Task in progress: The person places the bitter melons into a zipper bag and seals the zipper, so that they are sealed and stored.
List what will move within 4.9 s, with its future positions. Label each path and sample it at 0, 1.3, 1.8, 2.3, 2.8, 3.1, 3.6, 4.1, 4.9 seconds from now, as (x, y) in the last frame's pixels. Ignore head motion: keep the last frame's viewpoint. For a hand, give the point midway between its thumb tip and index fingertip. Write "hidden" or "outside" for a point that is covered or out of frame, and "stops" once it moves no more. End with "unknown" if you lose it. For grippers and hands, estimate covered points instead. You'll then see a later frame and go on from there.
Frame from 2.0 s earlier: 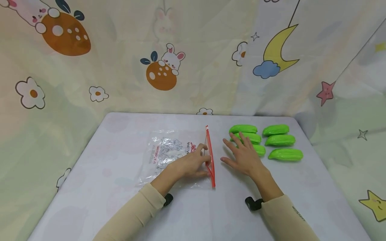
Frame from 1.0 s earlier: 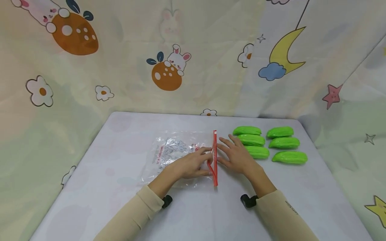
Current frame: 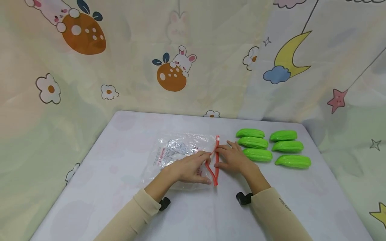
left hand: (213, 174) (208, 165) (210, 164) (210, 165) (209, 163) (207, 164) (208, 160) (206, 160) (205, 158)

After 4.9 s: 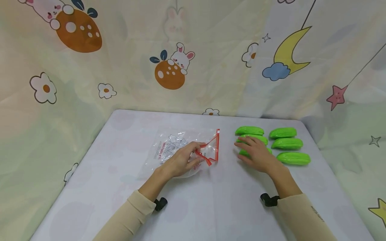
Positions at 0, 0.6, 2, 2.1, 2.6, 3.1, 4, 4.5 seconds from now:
green bitter melon: (253, 153) (253, 153) (253, 157) (253, 157) (252, 154) (245, 151) (233, 148) (227, 148)
right hand: (239, 151) (249, 154) (254, 159) (254, 159) (253, 156) (247, 153) (235, 150) (228, 151)

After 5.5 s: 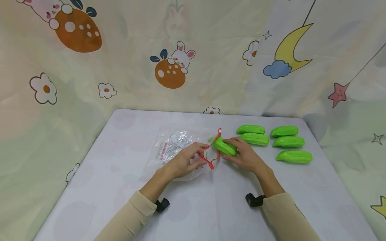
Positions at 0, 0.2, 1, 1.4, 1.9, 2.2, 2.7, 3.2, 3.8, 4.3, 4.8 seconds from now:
green bitter melon: (224, 147) (224, 147) (218, 144) (214, 144) (216, 148) stops
green bitter melon: (255, 139) (255, 139) (255, 139) (255, 139) (255, 139) (255, 139) (255, 139) (251, 138) (251, 143) (251, 144) (248, 144)
right hand: (226, 150) (227, 149) (228, 147) (227, 146) (233, 141) (240, 140) (250, 142) (255, 141) (254, 145) (253, 147) (250, 147)

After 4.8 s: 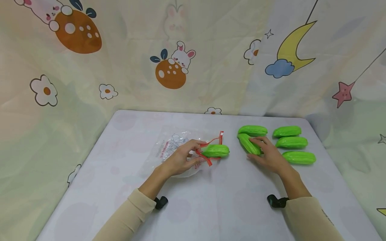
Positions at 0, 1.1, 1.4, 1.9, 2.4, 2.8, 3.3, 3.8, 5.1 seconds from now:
green bitter melon: (250, 145) (244, 149) (242, 150) (236, 151) (229, 152) (226, 152) (224, 151) (221, 152) (213, 153)
right hand: (252, 148) (248, 152) (246, 154) (242, 157) (237, 157) (234, 158) (232, 158) (231, 157) (224, 157)

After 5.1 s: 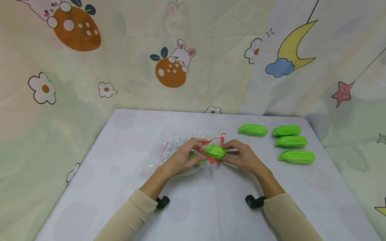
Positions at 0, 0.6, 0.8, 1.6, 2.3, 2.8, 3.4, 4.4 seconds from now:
green bitter melon: (253, 130) (253, 130) (253, 130) (253, 130) (253, 130) (249, 130) (249, 132) (247, 138)
right hand: (225, 156) (228, 150) (228, 149) (235, 138) (241, 131) (246, 132) (250, 133) (248, 139)

